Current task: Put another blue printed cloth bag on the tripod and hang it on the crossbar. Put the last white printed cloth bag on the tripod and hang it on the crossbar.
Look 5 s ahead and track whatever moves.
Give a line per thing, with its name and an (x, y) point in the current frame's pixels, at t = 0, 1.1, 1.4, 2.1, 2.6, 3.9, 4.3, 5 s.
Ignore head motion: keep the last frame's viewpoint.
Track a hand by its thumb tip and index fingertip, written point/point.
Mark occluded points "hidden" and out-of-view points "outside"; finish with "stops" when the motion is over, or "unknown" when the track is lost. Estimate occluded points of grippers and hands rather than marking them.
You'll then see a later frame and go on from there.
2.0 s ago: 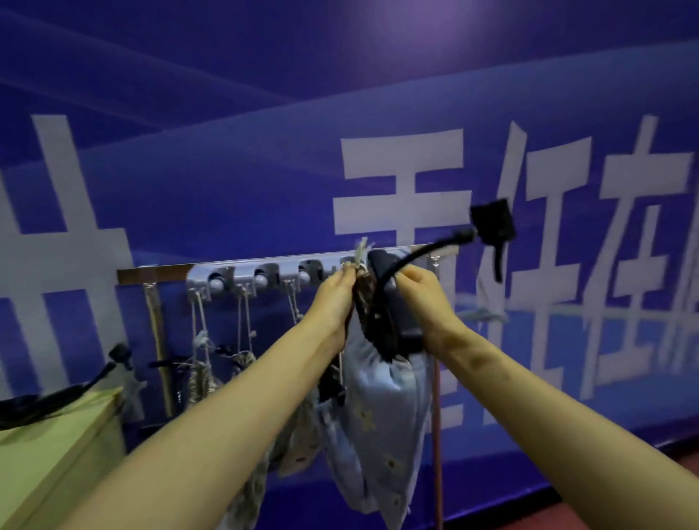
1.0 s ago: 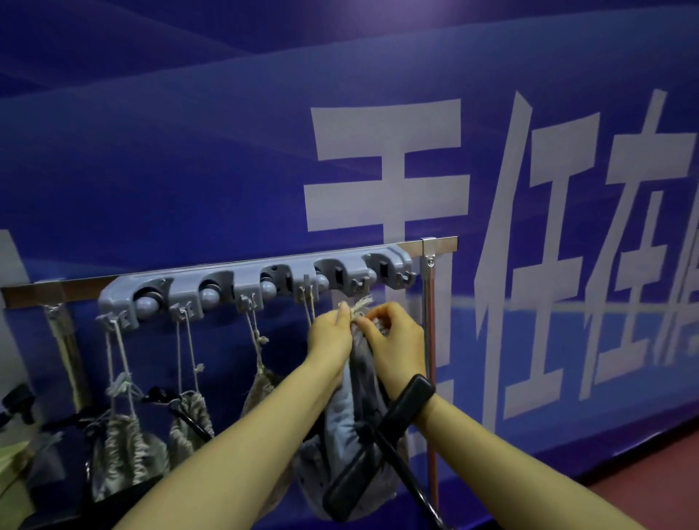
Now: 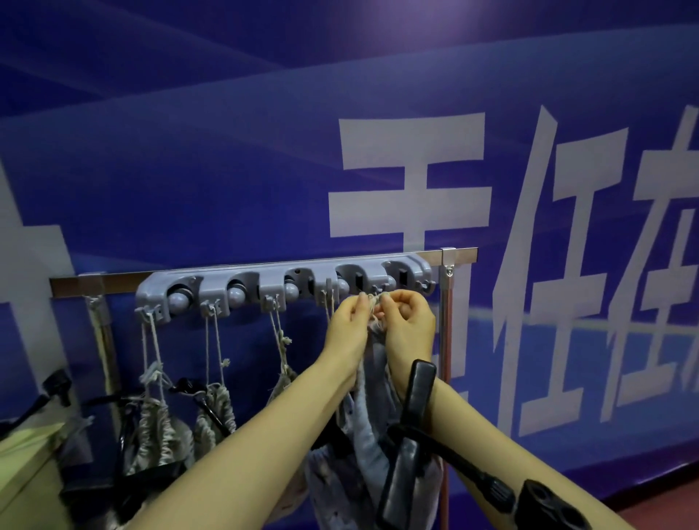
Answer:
blue printed cloth bag with black pump: (388, 432) (383, 431) (392, 445) (363, 453) hidden hidden hidden hidden
left hand: (367, 294)/(382, 300) (363, 299)/(367, 301) (370, 317)/(376, 323) (210, 341)/(231, 341) outside unknown
right hand: (384, 294)/(386, 294) (384, 307)/(385, 311) (380, 326)/(387, 335) (217, 335)/(231, 345) outside unknown

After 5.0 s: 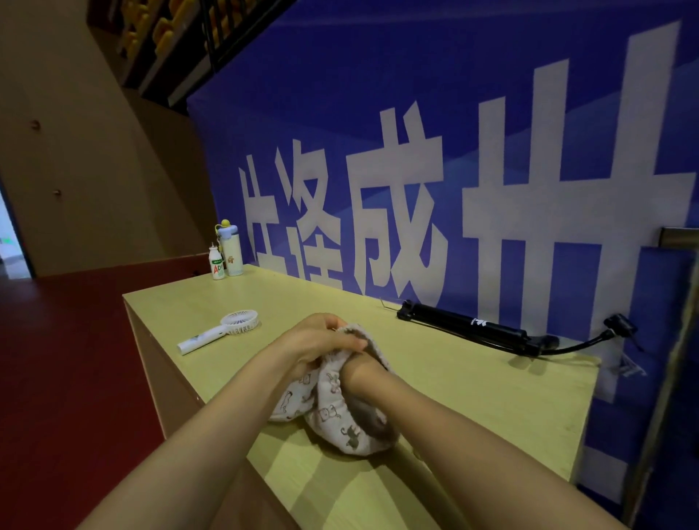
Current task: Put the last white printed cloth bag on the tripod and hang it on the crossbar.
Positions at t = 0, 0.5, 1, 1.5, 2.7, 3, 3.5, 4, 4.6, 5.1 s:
white printed cloth bag: (328, 399) (366, 370) (379, 354) (369, 359) (342, 360) (356, 368) (357, 365) (403, 297) (467, 308) outside
black hand pump with hose: (475, 329) (475, 329) (469, 323) (467, 327) (409, 309) (404, 304) (371, 280) (382, 218) (419, 223) (663, 236)
left hand: (365, 343)/(355, 340) (355, 284)/(358, 311) (371, 288)/(370, 311) (351, 299)/(354, 317) (353, 280)/(349, 295) (383, 305)/(378, 294) (378, 292)/(366, 277) (380, 201)/(387, 212) (422, 173)/(410, 211) outside/(651, 214)

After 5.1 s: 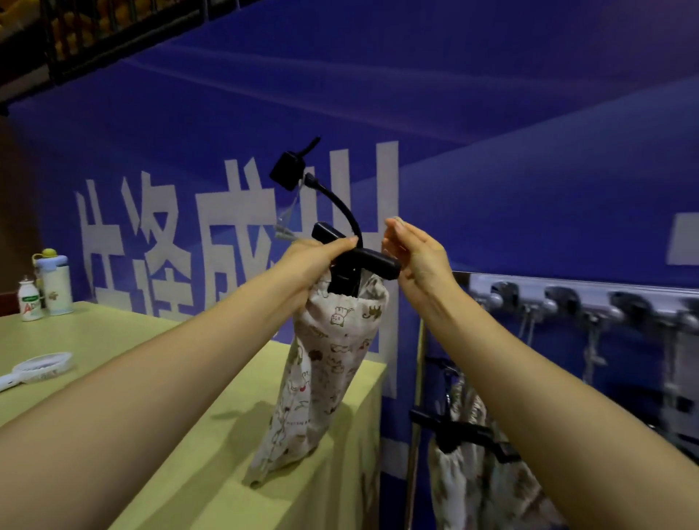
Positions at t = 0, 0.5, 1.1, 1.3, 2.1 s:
white printed cloth bag: (322, 366) (558, 493) outside outside outside
black hand pump with hose: (346, 273) (577, 344) outside outside outside
left hand: (363, 237)/(350, 260) (595, 296)/(561, 314) outside outside outside
right hand: (393, 225)/(387, 218) (645, 249)/(633, 263) outside outside outside

